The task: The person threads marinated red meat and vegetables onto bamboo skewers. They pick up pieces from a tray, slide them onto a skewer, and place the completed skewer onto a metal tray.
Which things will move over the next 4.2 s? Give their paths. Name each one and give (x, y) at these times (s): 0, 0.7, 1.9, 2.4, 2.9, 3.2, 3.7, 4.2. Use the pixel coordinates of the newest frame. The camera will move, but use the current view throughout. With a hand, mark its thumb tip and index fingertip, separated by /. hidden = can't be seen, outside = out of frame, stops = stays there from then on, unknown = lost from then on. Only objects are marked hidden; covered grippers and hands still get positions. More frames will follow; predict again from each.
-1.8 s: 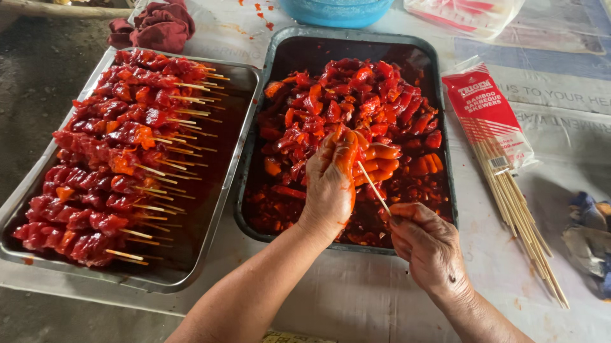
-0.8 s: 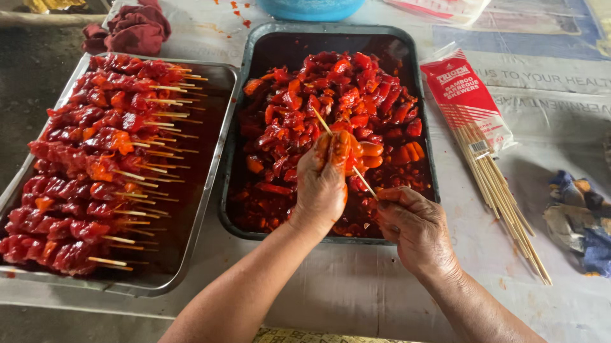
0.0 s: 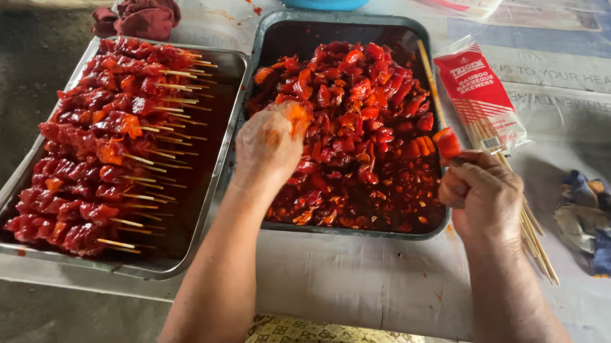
bamboo skewer: (440, 114) (455, 112) (354, 159) (352, 161) (350, 162) (348, 165) (347, 166) (351, 169)
small squarish red marinated meat chunk: (447, 144) (461, 138) (379, 183) (378, 185) (374, 186) (368, 192) stops
folded dark red marinated meat strip: hidden hidden (308, 116) (308, 116) (314, 118) (312, 117) (317, 115) (327, 123)
left hand: (305, 124)/(305, 122) (313, 173)/(315, 170) (298, 93)/(306, 88) (312, 102)/(318, 95) (307, 98)/(317, 97) (304, 100)/(315, 99) (305, 101)/(324, 98) (313, 108)/(331, 105)
right hand: (458, 164)/(450, 163) (470, 160)/(465, 156) (395, 198)/(390, 197) (394, 200)/(389, 196) (393, 200)/(384, 198) (386, 205)/(377, 204) (384, 208)/(374, 207) (386, 207)/(380, 209)

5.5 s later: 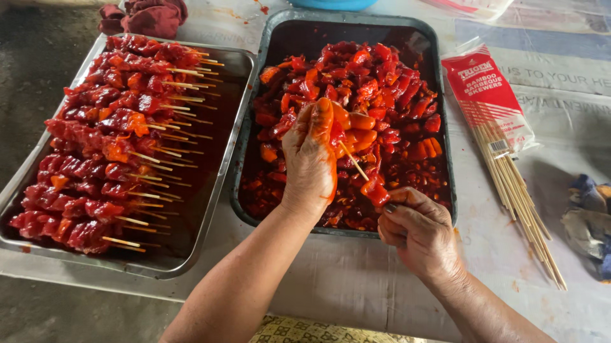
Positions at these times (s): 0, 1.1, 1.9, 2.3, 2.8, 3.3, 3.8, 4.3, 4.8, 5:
bamboo skewer: (359, 169) (426, 124) (451, 121) (450, 122) (459, 116) (442, 120) (401, 139) (378, 155) (362, 161) (360, 164)
small squarish red marinated meat chunk: (375, 192) (437, 154) (461, 150) (461, 151) (470, 148) (453, 151) (421, 167) (401, 178) (384, 183) (383, 185)
folded dark red marinated meat strip: (337, 135) (427, 128) (450, 124) (450, 124) (460, 121) (444, 126) (406, 145) (382, 160) (367, 165) (365, 168)
broad orange-red marinated meat slice: hidden hidden hidden hidden (292, 142) (314, 132) (320, 122) (326, 112) (313, 116) (311, 121)
left hand: (320, 105)/(341, 112) (287, 120)/(295, 116) (268, 134)/(267, 125) (277, 143)/(279, 143) (282, 139)/(281, 133) (298, 133)/(303, 119) (315, 123)/(308, 117) (313, 107)/(313, 96) (310, 106)/(316, 103) (305, 101)/(307, 96)
right hand: (394, 205)/(388, 205) (451, 173)/(444, 169) (472, 170)/(466, 165) (471, 170)/(467, 165) (478, 170)/(473, 165) (465, 172)/(459, 165) (436, 185)/(433, 178) (418, 192)/(407, 188) (399, 196)/(396, 195) (398, 195)/(394, 194)

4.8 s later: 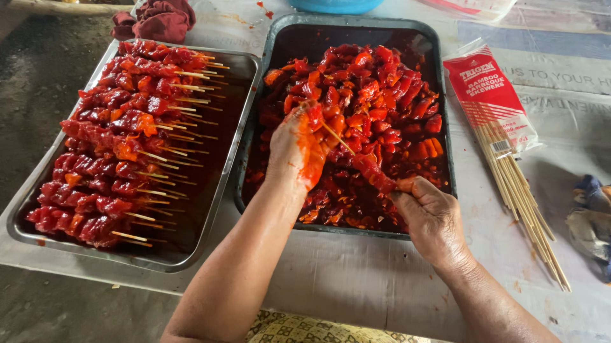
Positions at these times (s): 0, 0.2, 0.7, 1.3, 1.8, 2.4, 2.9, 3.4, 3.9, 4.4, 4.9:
bamboo skewer: (361, 160) (359, 163) (373, 156) (364, 161) (361, 161) (362, 160) (358, 160) (360, 160) (370, 154) (371, 145) (373, 144)
small squarish red marinated meat chunk: (383, 182) (382, 184) (397, 182) (386, 184) (383, 183) (383, 184) (379, 186) (380, 187) (385, 176) (382, 167) (387, 168)
folded dark red marinated meat strip: (366, 164) (364, 167) (380, 166) (369, 166) (367, 166) (367, 165) (363, 166) (365, 168) (375, 159) (372, 145) (375, 144)
broad orange-red marinated meat slice: (313, 116) (310, 121) (310, 98) (314, 109) (319, 114) (324, 112) (331, 118) (341, 120) (370, 138) (357, 123) (360, 120)
left hand: (310, 106)/(316, 103) (305, 101)/(307, 97) (306, 100)/(303, 87) (305, 98)/(305, 88) (310, 96)/(312, 88) (315, 101)/(318, 92) (318, 101)/(328, 100) (328, 102)/(344, 108) (356, 122)/(371, 121) (381, 135)/(392, 137) (383, 140)/(402, 156)
right hand: (397, 194)/(394, 194) (396, 193)/(392, 193) (410, 193)/(405, 195) (402, 195)/(394, 193) (399, 194)/(392, 195) (399, 196)/(393, 196) (395, 197)/(389, 201) (394, 200)/(388, 199) (401, 193)/(395, 189) (403, 190)/(398, 186) (406, 195)/(399, 191)

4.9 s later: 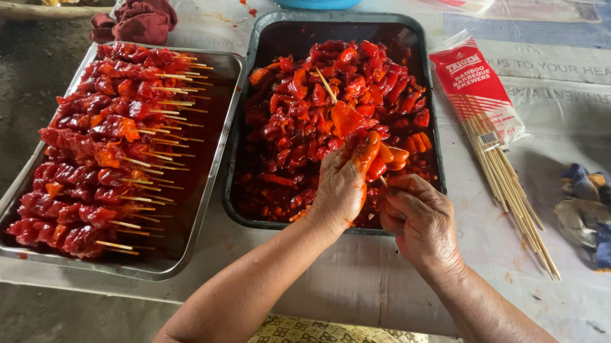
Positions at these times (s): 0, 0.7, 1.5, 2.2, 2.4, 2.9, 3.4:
bamboo skewer: (362, 143) (362, 144) (355, 147) (359, 146) (355, 146) (359, 143) (361, 158)
small squarish red marinated meat chunk: (376, 167) (381, 171) (377, 178) (381, 176) (375, 177) (382, 176) (383, 181)
folded dark red marinated meat strip: (363, 143) (363, 146) (361, 154) (361, 148) (364, 156) (367, 155) (369, 168)
broad orange-red marinated meat slice: (347, 119) (348, 120) (341, 126) (341, 122) (338, 122) (341, 119) (349, 142)
left hand: (370, 139)/(390, 154) (384, 155)/(401, 157) (362, 142)/(376, 143) (371, 145)/(381, 141) (355, 133)/(368, 135) (369, 147)/(383, 142) (340, 122)/(359, 122)

